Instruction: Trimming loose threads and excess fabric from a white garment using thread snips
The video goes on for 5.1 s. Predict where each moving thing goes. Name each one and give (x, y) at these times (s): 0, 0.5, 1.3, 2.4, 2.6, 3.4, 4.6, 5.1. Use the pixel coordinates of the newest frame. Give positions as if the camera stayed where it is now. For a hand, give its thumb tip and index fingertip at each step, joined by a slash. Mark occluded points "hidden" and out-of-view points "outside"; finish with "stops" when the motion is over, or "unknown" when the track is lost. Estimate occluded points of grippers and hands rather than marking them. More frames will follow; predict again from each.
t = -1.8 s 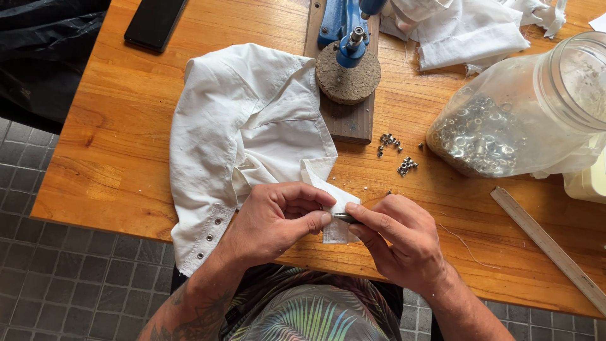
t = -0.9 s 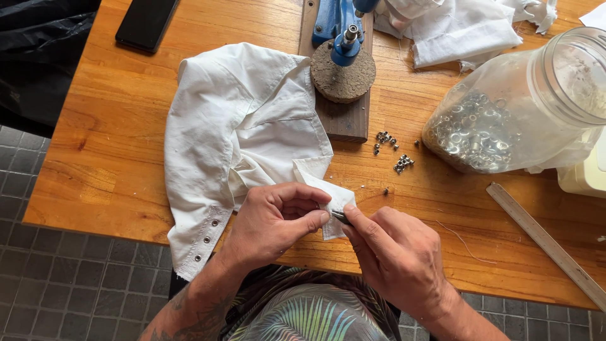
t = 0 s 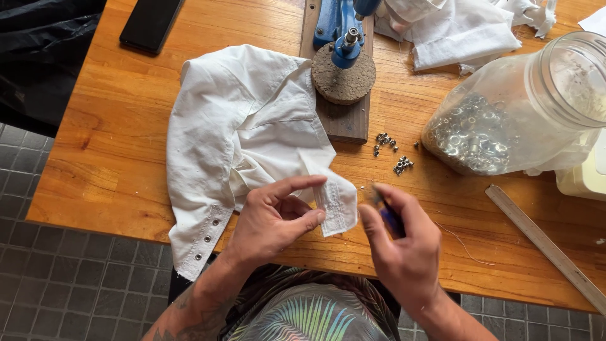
dark blue thread snips: (389, 216) (369, 221) (357, 224) (339, 222) (338, 221) (330, 216) (341, 226) (336, 219)
left hand: (324, 216)/(327, 180) (317, 212)/(319, 179) (322, 215)/(320, 178) (317, 213)/(317, 170) (318, 213)/(319, 171) (313, 208)/(327, 180) (320, 207)/(310, 168) (324, 214)/(311, 169)
right hand: (363, 212)/(378, 187) (343, 217)/(348, 225) (339, 220)/(341, 217) (333, 228)/(341, 214) (333, 227)/(340, 216) (327, 221)/(340, 232) (348, 232)/(340, 250) (343, 220)/(336, 242)

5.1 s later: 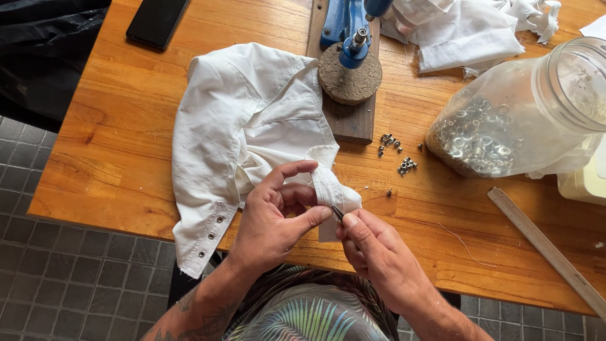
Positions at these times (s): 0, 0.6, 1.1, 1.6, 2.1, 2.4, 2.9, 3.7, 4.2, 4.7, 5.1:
dark blue thread snips: (341, 217) (343, 214) (343, 213) (340, 211) (352, 222) (354, 223) (356, 222) (363, 219) (373, 234) (390, 219) (379, 195)
left hand: (330, 211)/(317, 167) (331, 202)/(322, 169) (330, 200)/(326, 171) (328, 198)/(321, 167) (327, 199)/(316, 166) (327, 198)/(317, 168) (329, 198)/(317, 170) (327, 198)/(313, 172) (322, 199)/(312, 173) (327, 217)/(328, 210) (334, 219)/(335, 217)
right hand: (348, 218)/(341, 240) (353, 216)/(344, 234) (353, 215)/(350, 232) (347, 218)/(353, 232) (341, 223)/(351, 220) (342, 221)/(352, 219) (343, 222)/(353, 217) (351, 216)/(358, 212) (328, 253)/(354, 205) (363, 214)/(363, 220) (362, 196)/(359, 205)

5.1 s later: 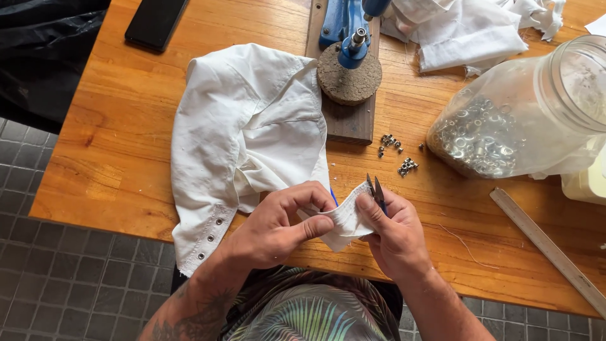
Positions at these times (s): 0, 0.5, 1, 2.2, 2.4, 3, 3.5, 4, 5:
dark blue thread snips: (379, 197) (397, 213) (368, 274) (358, 236) (355, 235) (363, 235) hidden hidden hidden
left hand: (333, 222)/(335, 220) (334, 225)/(332, 219) (306, 220)/(318, 226) (309, 222)/(323, 226) (311, 226)/(324, 226) (329, 218)/(318, 226) (356, 247)/(369, 233) (361, 234)/(379, 213) (346, 235)/(363, 226)
right hand: (362, 198)/(359, 207) (376, 206)/(384, 220) (360, 256)/(348, 238) (353, 245)/(355, 230) (350, 244)/(353, 231) (354, 244)/(351, 230) (369, 240)/(366, 243) (372, 250)/(351, 229) (374, 262)/(368, 244)

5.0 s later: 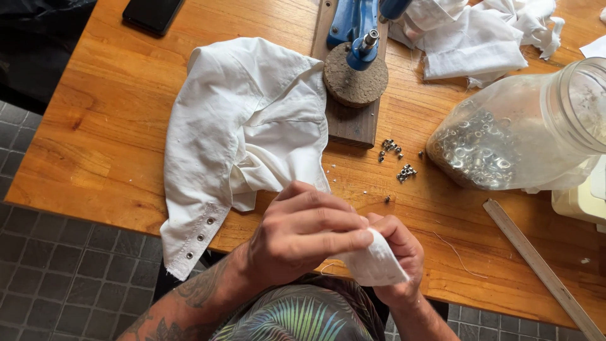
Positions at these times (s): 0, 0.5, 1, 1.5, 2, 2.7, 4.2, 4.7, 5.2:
white garment with eyelets: (244, 135) (241, 135) (243, 136) (246, 134) (247, 137) (250, 140) (244, 143) (240, 148) (246, 145)
dark blue thread snips: hidden hidden (376, 254) (387, 241) (375, 237) (377, 240) (358, 242) (347, 283) (373, 253)
left hand: (354, 240)/(371, 231) (338, 254)/(361, 244) (325, 246)/(349, 246) (336, 236)/(318, 203) (340, 229)/(341, 220) (344, 229)/(350, 218) (320, 218)/(313, 218) (304, 234)/(314, 221) (254, 207)/(329, 205)
right hand: (376, 267)/(369, 248) (355, 266)/(362, 244) (349, 251)/(354, 246) (363, 237)/(356, 238) (357, 231)/(356, 227) (360, 234)/(358, 230) (331, 237)/(333, 236) (334, 256)/(335, 250) (350, 230)/(357, 230)

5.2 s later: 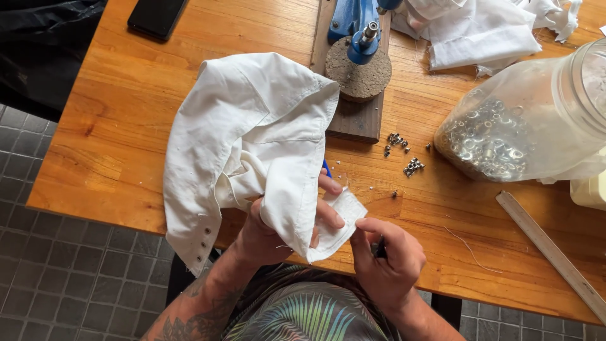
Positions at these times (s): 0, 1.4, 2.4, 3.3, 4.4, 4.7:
dark blue thread snips: (379, 248) (360, 245) (356, 245) (347, 233) (344, 227) (342, 210)
left hand: (257, 204)/(332, 201) (321, 192)/(319, 179) (331, 206)/(318, 187) (335, 204)/(315, 180) (331, 198)/(313, 180) (331, 198)/(314, 181)
right hand: (356, 225)/(362, 225) (365, 223)/(343, 254) (358, 223)/(342, 258) (355, 216)/(337, 245) (348, 214)/(342, 245) (348, 215)/(346, 246)

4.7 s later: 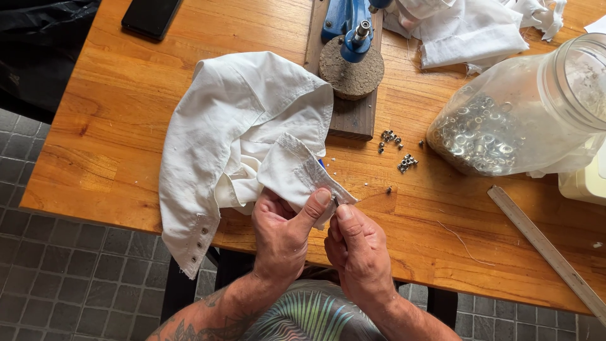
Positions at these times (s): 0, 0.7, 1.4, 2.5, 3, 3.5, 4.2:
dark blue thread snips: (337, 206) (343, 225) (345, 226) (339, 223) (335, 203) (345, 229) (346, 228)
left hand: (327, 193)/(310, 176) (329, 197)/(311, 189) (323, 189)/(306, 170) (324, 197)/(309, 184) (323, 192)/(307, 179) stops

